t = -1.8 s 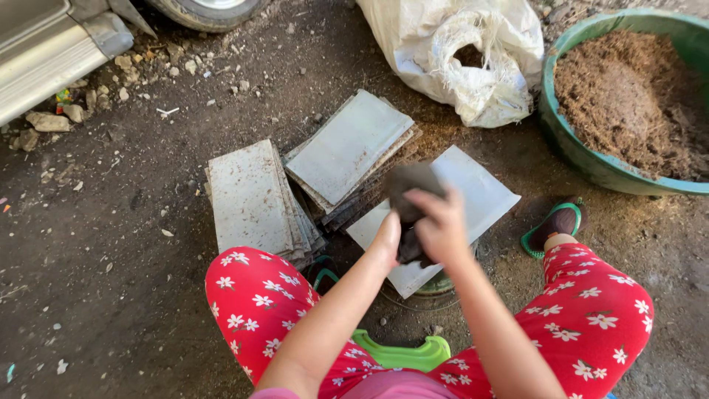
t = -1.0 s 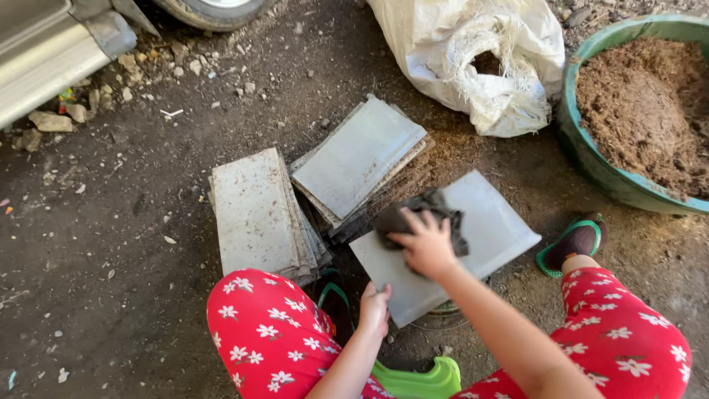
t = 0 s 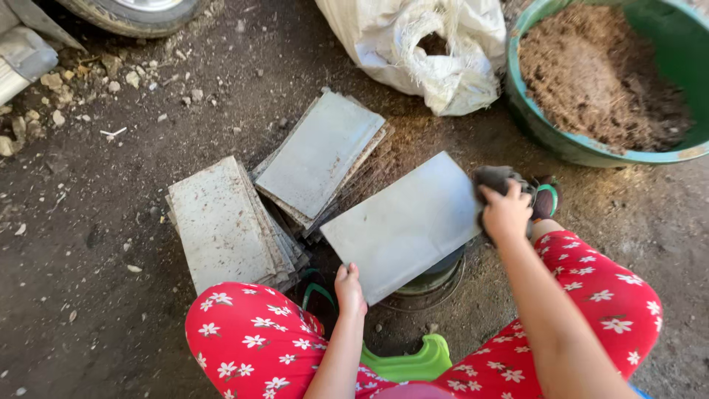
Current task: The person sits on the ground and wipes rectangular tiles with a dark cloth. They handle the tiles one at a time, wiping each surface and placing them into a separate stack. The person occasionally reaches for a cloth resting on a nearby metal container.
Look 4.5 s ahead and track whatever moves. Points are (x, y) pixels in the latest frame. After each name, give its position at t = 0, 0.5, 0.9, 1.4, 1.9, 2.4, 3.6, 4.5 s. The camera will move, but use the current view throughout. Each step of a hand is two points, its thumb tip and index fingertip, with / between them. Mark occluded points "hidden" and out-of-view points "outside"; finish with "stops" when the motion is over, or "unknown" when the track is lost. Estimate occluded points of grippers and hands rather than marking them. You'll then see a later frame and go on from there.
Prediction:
dark cloth: (496, 191) (510, 174) (505, 175) (415, 183) (490, 168) (384, 237) (488, 164) (504, 180)
thin grey rectangular tile: (404, 228) (411, 236) (407, 244) (411, 228) (420, 242) (409, 231) (411, 232) (373, 210)
left hand: (352, 261)/(358, 264) (415, 273)/(417, 260) (430, 187)/(423, 154) (337, 226)/(334, 227) (345, 252)/(345, 258) (331, 248)/(330, 256) (333, 246)/(336, 248) (288, 236)/(287, 235)
right hand: (489, 205)/(478, 187) (519, 168)/(510, 145) (521, 167)/(516, 143) (422, 205)/(407, 186) (476, 177)/(470, 167) (378, 266)/(363, 255) (471, 164)/(466, 152) (513, 180)/(496, 164)

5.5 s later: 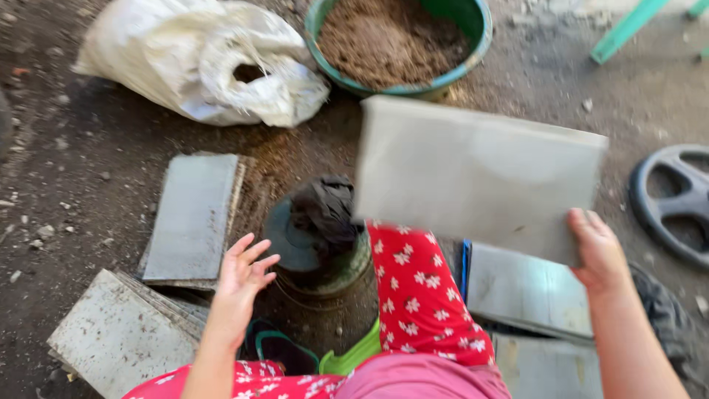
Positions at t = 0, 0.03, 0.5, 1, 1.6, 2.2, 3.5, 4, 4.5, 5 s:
dark cloth: (327, 213) (327, 213) (327, 213) (327, 213) (327, 213) (318, 210) (323, 213) (316, 211) (313, 215) (309, 213)
thin grey rectangular tile: (479, 177) (504, 183) (573, 277) hidden hidden hidden hidden hidden hidden hidden
thin grey rectangular tile with a dark smudge: (192, 216) (192, 216) (192, 216) (192, 216) (192, 216) (192, 216) (199, 209) (142, 195) (86, 175) (134, 222)
left hand: (250, 266)/(250, 243) (250, 273)/(249, 250) (222, 357)/(230, 357) outside outside (197, 283)/(190, 277) (231, 243)/(233, 246) (153, 220)/(139, 214) (64, 210)/(51, 206) (47, 259)/(46, 251)
right hand: (573, 213)/(562, 210) (590, 225)/(580, 220) (652, 295)/(642, 292) unknown

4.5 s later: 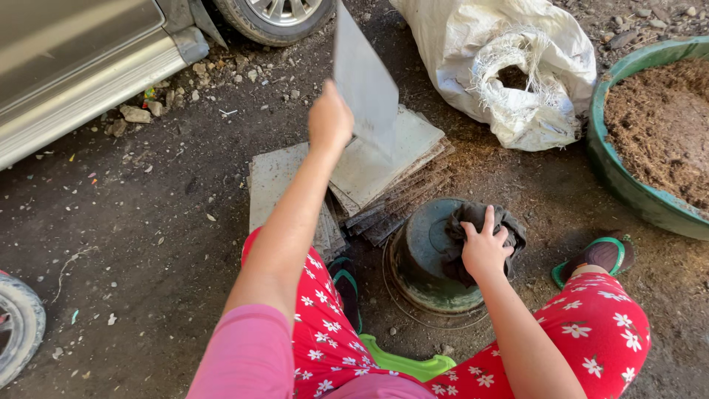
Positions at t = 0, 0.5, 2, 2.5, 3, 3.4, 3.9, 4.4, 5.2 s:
dark cloth: (479, 236) (479, 232) (578, 172) (412, 202) (447, 176) (573, 212) (558, 199) (554, 186) (445, 225)
thin grey rectangular tile with a dark smudge: (366, 83) (360, 134) (443, 236) (445, 241) (441, 243) (432, 236) (440, 226) (432, 232) (446, 259)
left hand: (337, 96)/(333, 88) (306, 119)/(307, 113) (375, 244)/(378, 246) (379, 257)/(377, 252) (381, 255)/(381, 252) (382, 266)/(383, 263) (412, 199)/(407, 208) (418, 163)/(406, 152) (374, 242)/(374, 250)
right hand: (466, 239)/(460, 219) (484, 227)/(480, 209) (568, 192)/(570, 179) (416, 223)/(405, 211) (453, 211)/(442, 196) (552, 221)/(544, 205) (553, 213)/(551, 188) (545, 203)/(542, 178) (428, 239)/(418, 228)

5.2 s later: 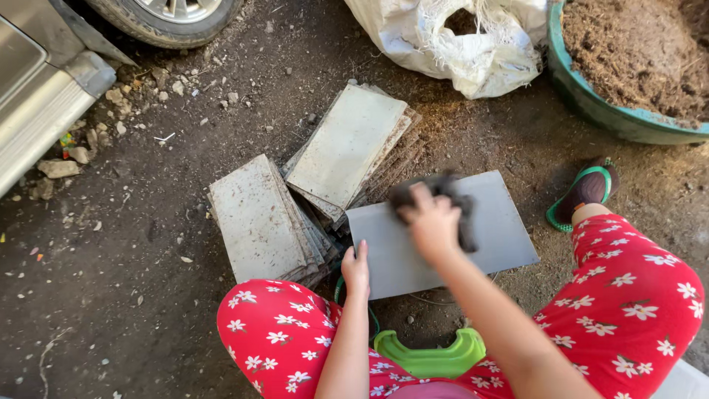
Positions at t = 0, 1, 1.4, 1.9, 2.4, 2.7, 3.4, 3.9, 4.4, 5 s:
dark cloth: (434, 208) (558, 138) (398, 227) (522, 144) (469, 145) (555, 184) (567, 171) (317, 158) (315, 101) (395, 168)
thin grey rectangular tile with a dark smudge: (441, 235) (432, 216) (433, 208) (429, 208) (402, 192) (411, 183) (437, 209) stops
left hand: (363, 238)/(365, 244) (369, 236)/(367, 248) (365, 241)/(368, 251) (360, 213)/(358, 214) (337, 203)/(334, 197) (327, 204)/(328, 200) (384, 255)/(385, 239) (280, 146)/(317, 129) (249, 148)/(286, 124) (372, 226)/(355, 234)
right hand: (417, 221)/(405, 213) (523, 153)/(517, 138) (386, 252)/(370, 239) (515, 155)/(508, 134) (466, 162)/(449, 147) (568, 160)/(569, 136) (583, 164)/(589, 139) (336, 180)/(314, 171) (333, 124)/(312, 119) (409, 180)/(385, 166)

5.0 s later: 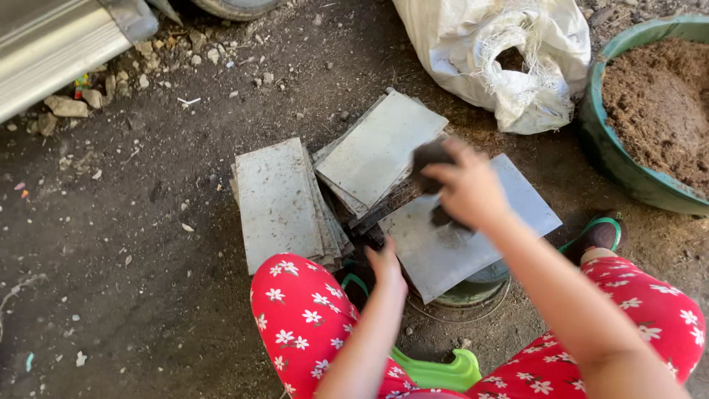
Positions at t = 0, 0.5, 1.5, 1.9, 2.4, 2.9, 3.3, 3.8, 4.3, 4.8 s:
dark cloth: (439, 177) (484, 183) (585, 164) (483, 207) (554, 195) (578, 185) (554, 191) (425, 235) (507, 163) (546, 218)
thin grey rectangular tile with a dark smudge: (465, 227) (467, 236) (450, 235) (448, 242) (461, 241) (460, 249) (471, 244) (470, 251) (445, 244) (448, 240)
left hand: (391, 231)/(370, 236) (400, 270)/(404, 266) (396, 274)/(399, 277) (395, 285)/(397, 289) (462, 231)/(465, 214) (457, 195)/(430, 166) (396, 219)/(373, 221) (385, 255)/(376, 258) (376, 243)/(366, 255) (378, 244)/(362, 250)
right hand: (449, 192)/(429, 174) (474, 194)/(463, 181) (564, 183)/(557, 163) (485, 233)/(471, 223) (569, 201)/(565, 173) (584, 190)/(583, 162) (554, 197)/(552, 171) (422, 260)/(406, 243) (493, 191)/(479, 173) (535, 230)/(526, 211)

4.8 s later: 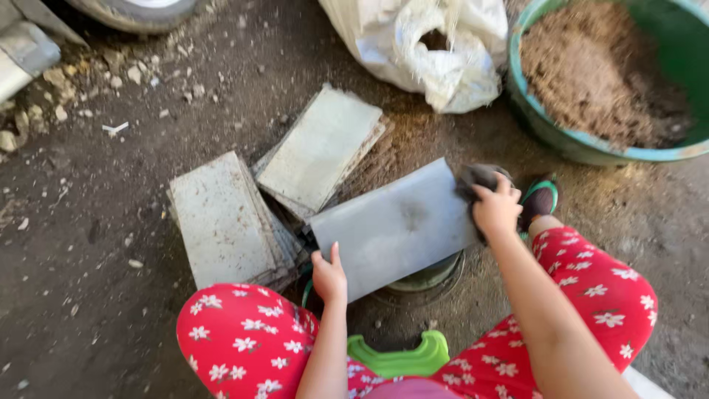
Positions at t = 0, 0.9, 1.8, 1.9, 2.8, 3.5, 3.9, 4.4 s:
dark cloth: (485, 191) (484, 147) (456, 203) (449, 211) (450, 231) stops
thin grey rectangular tile with a dark smudge: (393, 229) (400, 219) (338, 179) (315, 163) outside outside outside outside
left hand: (333, 244)/(320, 252) (333, 230)/(332, 235) (277, 236)/(271, 234) (257, 239)/(248, 238) (340, 226)/(346, 214) (290, 228)/(293, 217) (246, 213)/(241, 203) (263, 227)/(257, 217)
right hand: (478, 204)/(467, 187) (471, 161)/(461, 142) (461, 209)/(458, 185) (433, 223)/(437, 195) outside outside outside/(605, 376) (566, 383)/(592, 353)

